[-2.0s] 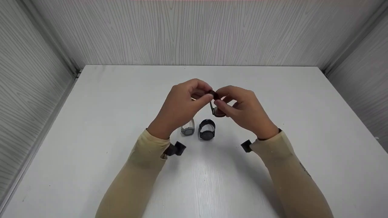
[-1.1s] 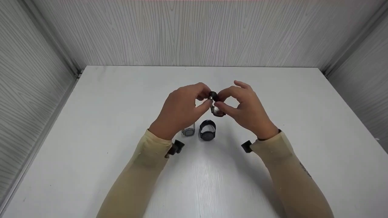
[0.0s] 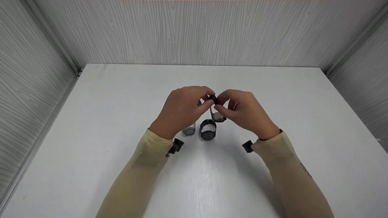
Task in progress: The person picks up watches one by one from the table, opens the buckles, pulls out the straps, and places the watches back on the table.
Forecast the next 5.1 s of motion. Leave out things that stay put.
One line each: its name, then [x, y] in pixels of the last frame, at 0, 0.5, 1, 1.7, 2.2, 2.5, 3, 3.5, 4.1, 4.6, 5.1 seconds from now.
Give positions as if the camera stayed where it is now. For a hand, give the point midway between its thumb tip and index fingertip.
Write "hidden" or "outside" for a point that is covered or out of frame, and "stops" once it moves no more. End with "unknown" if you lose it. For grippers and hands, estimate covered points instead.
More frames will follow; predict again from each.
left hand: [211, 96] [212, 99] [212, 99] [212, 96] [212, 93] [213, 92] [214, 90] [214, 88] [212, 79] [213, 89] [214, 85]
right hand: [213, 104] [213, 105] [212, 105] [212, 102] [213, 101] [213, 100] [216, 99] stops

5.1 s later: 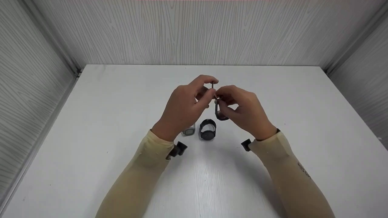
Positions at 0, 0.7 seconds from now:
dark watch with thin leather strap: [221, 110] [225, 117]

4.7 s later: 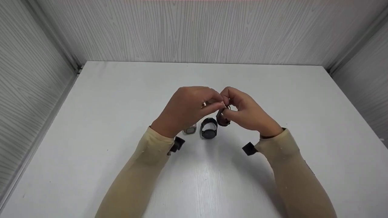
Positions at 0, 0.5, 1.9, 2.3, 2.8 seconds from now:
dark watch with thin leather strap: [223, 118] [223, 120] [225, 110] [224, 107] [220, 107]
left hand: [220, 102] [220, 100] [217, 95] [214, 90] [213, 87]
right hand: [222, 107] [220, 108] [219, 101] [221, 95] [217, 97]

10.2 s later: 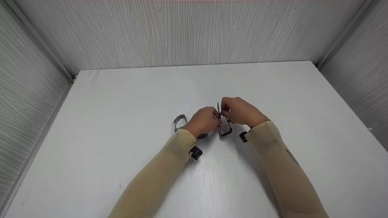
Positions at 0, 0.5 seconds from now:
left hand: [217, 117] [210, 108]

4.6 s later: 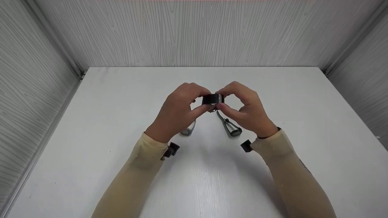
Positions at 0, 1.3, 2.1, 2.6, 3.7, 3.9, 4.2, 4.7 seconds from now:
black watch with wide strap: [213, 102] [216, 112] [218, 112] [218, 113] [214, 115] [215, 114] [215, 113] [212, 112]
left hand: [210, 99] [210, 105] [213, 106] [214, 105] [212, 107] [211, 106] stops

